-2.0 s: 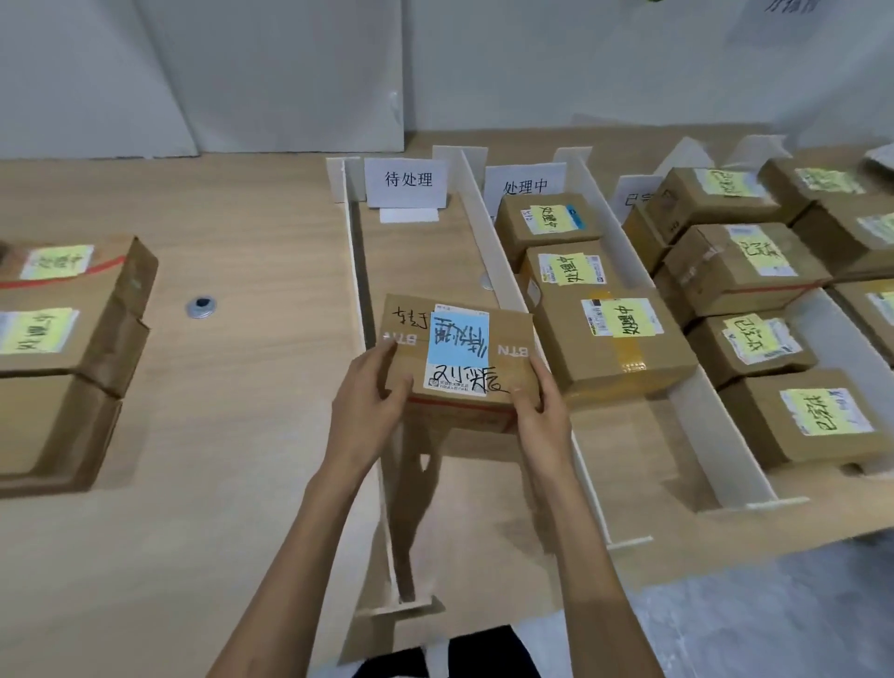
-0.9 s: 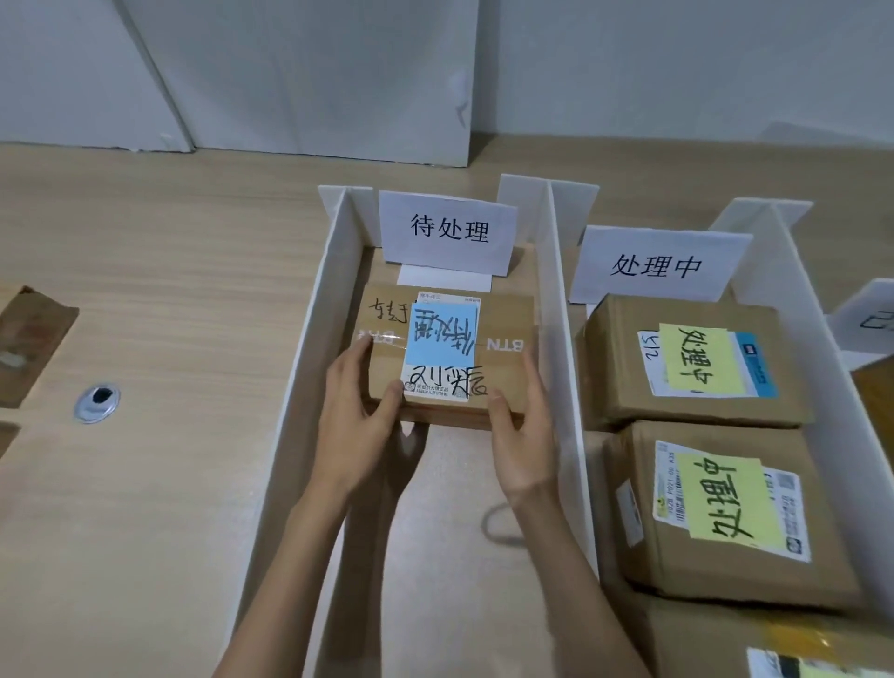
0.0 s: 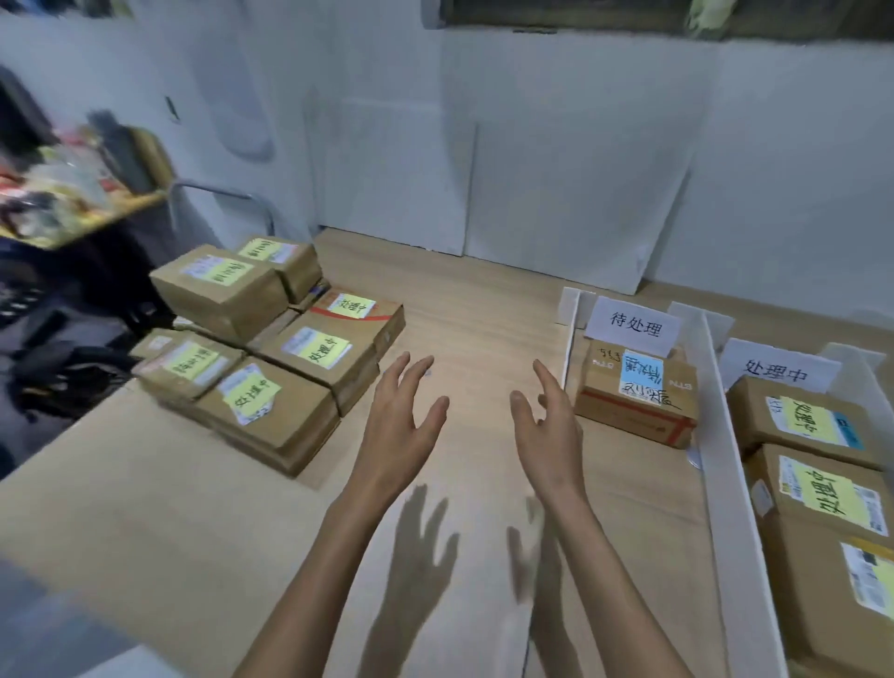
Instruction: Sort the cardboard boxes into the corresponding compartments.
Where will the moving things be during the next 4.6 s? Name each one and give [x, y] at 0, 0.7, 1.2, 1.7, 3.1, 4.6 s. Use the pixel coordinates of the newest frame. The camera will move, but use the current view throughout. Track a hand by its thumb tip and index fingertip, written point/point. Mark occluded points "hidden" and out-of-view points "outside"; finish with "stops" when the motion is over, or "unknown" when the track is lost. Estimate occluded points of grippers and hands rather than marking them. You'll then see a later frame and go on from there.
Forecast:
cardboard box with yellow note and scribbled label: [219, 291] [219, 291] [219, 291] [219, 291] [308, 344] [644, 474]
left hand: [442, 396]/[434, 355] outside [2, 328]/[6, 299] [105, 271]/[115, 252] [163, 321]/[182, 291] [611, 451]/[608, 416]
right hand: [516, 391]/[534, 356] [127, 370]/[163, 332] [136, 306]/[163, 283] [178, 277]/[206, 265] [235, 360]/[274, 336] [721, 495]/[740, 471]

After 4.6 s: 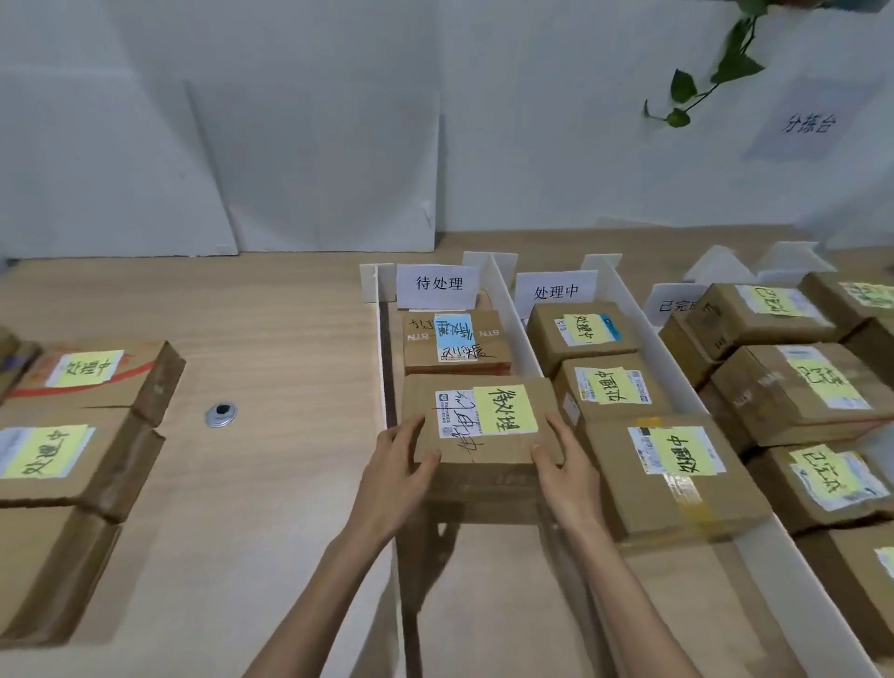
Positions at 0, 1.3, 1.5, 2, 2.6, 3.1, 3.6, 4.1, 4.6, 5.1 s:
cardboard box with yellow note and scribbled label: [483, 431] [465, 401] stops
small cardboard box with yellow note and red-marked label: outside outside outside outside outside outside outside outside [126, 448] [403, 468]
left hand: [438, 443]/[427, 406] [314, 484]/[286, 440] [62, 613]/[31, 545] outside outside outside outside outside outside [260, 521]/[280, 451]
right hand: [538, 441]/[547, 410] [410, 459]/[418, 421] [241, 545]/[262, 486] outside outside outside outside outside outside/[9, 500] [354, 600]/[397, 534]

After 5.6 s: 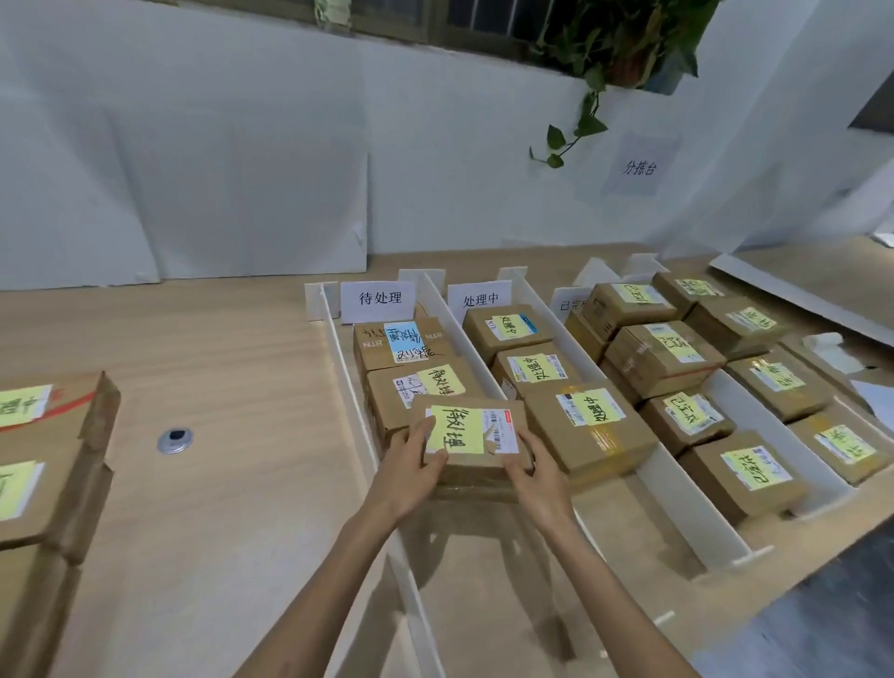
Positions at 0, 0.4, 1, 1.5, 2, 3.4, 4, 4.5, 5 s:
small cardboard box with yellow note and red-marked label: [471, 440] [448, 459] [445, 463] [445, 453] stops
left hand: [443, 447]/[432, 414] [448, 466]/[426, 437] [442, 470]/[420, 441] [231, 582]/[197, 529] outside outside outside outside outside
right hand: [509, 452]/[513, 424] [489, 455]/[485, 432] [491, 463]/[483, 432] [351, 531]/[354, 482] outside outside outside outside outside

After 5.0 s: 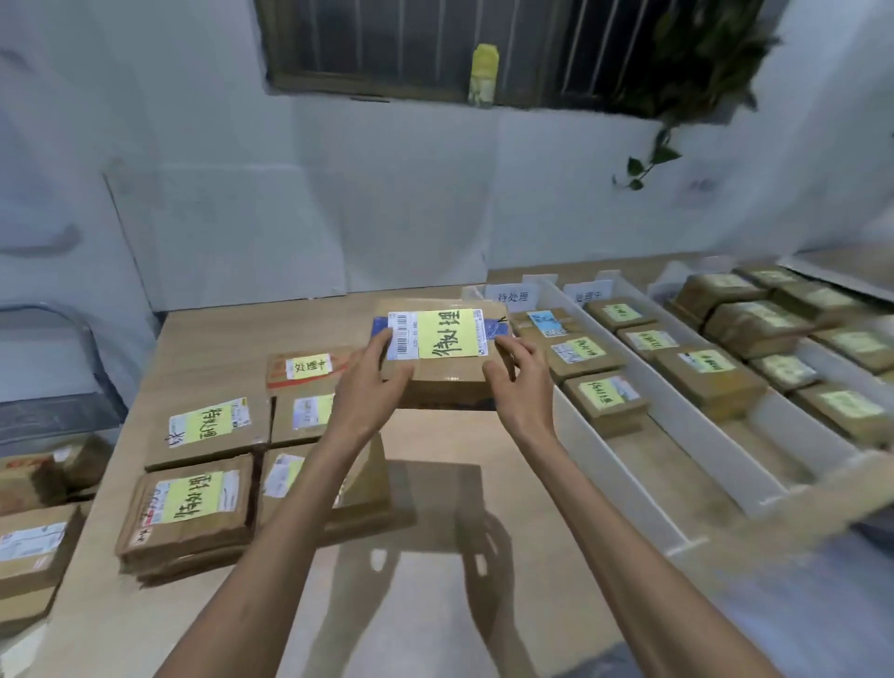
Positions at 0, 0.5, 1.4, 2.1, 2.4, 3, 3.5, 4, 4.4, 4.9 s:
cardboard box with blue tape: [440, 347] [628, 380] [646, 451] stops
cardboard box with red stripe: [310, 369] [310, 369] [310, 369] [310, 369] [310, 369] [310, 369] [310, 369] [310, 369] [316, 369] [325, 348]
left hand: [409, 362]/[393, 327] [611, 378]/[598, 351] [677, 446]/[646, 427] [672, 447]/[646, 427] [639, 444]/[606, 417] [428, 503]/[384, 479] [286, 482]/[255, 464] [285, 407]/[265, 396] [284, 370]/[274, 362] [297, 355]/[290, 332]
right hand: [492, 357]/[501, 333] [698, 391]/[702, 372] [702, 440]/[691, 425] [684, 447]/[674, 427] [677, 452]/[669, 429] [491, 465]/[484, 435] [371, 448]/[370, 424] [355, 409]/[359, 392] [346, 369]/[355, 357] [352, 357]/[360, 337]

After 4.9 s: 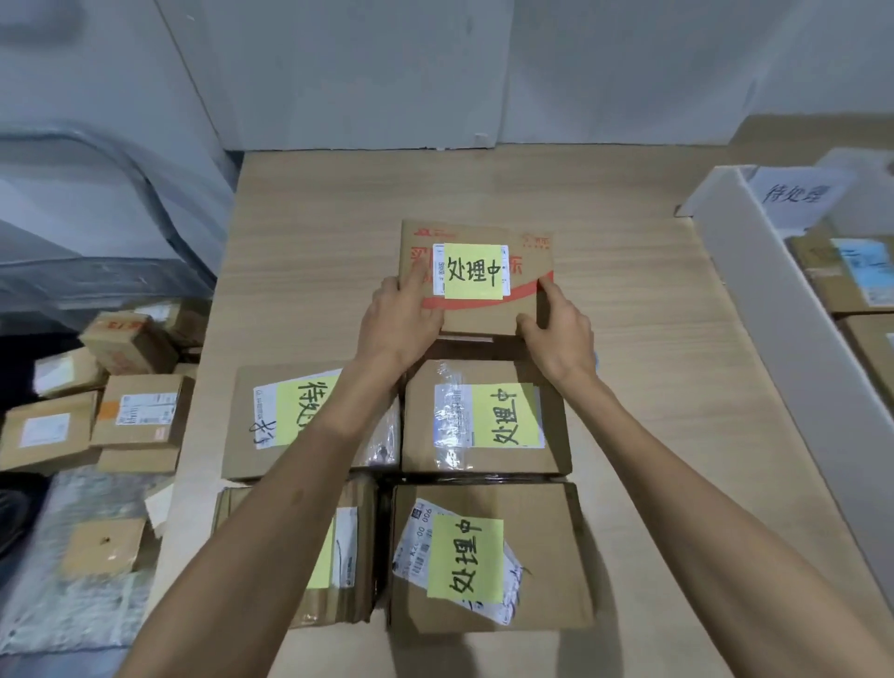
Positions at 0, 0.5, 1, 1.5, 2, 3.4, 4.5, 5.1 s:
cardboard box with red stripe: [476, 280] [818, 307] outside outside outside outside hidden hidden
left hand: [438, 304]/[427, 254] [802, 365]/[824, 272] outside outside outside outside outside outside
right hand: [528, 315]/[543, 275] outside outside outside outside outside outside outside/[645, 625]

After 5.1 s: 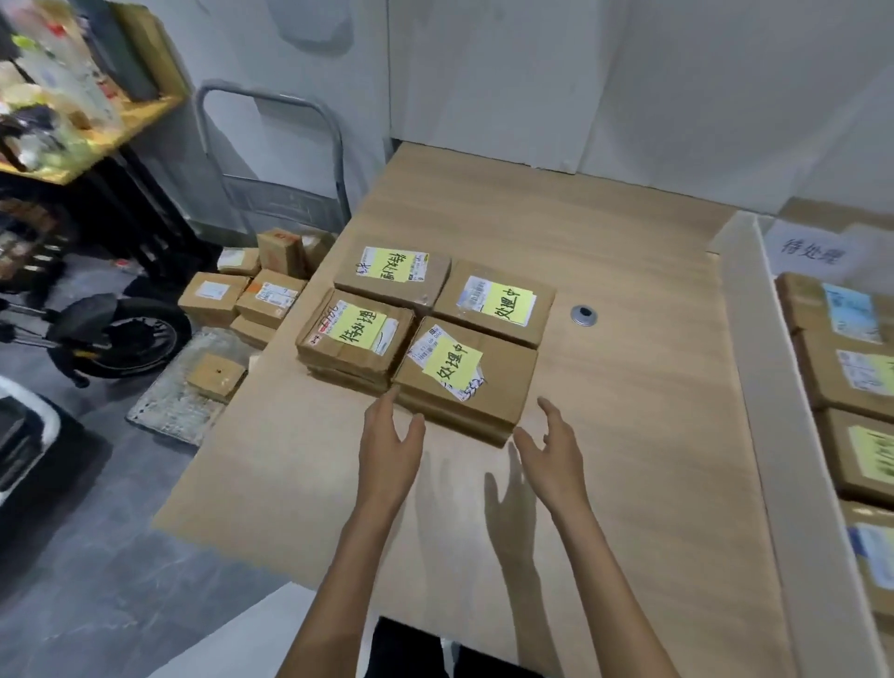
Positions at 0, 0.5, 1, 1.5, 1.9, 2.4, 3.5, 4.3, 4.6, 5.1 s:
cardboard box with yellow note and slanted label: [465, 375] [467, 373] [491, 400] [769, 514] outside outside outside outside stops
left hand: [416, 413]/[397, 383] [426, 378]/[418, 349] [453, 394]/[447, 363] [734, 528]/[725, 473] outside outside outside outside outside outside
right hand: [519, 424]/[541, 395] [495, 396]/[524, 375] [525, 433]/[554, 409] [870, 627]/outside outside outside outside outside outside outside

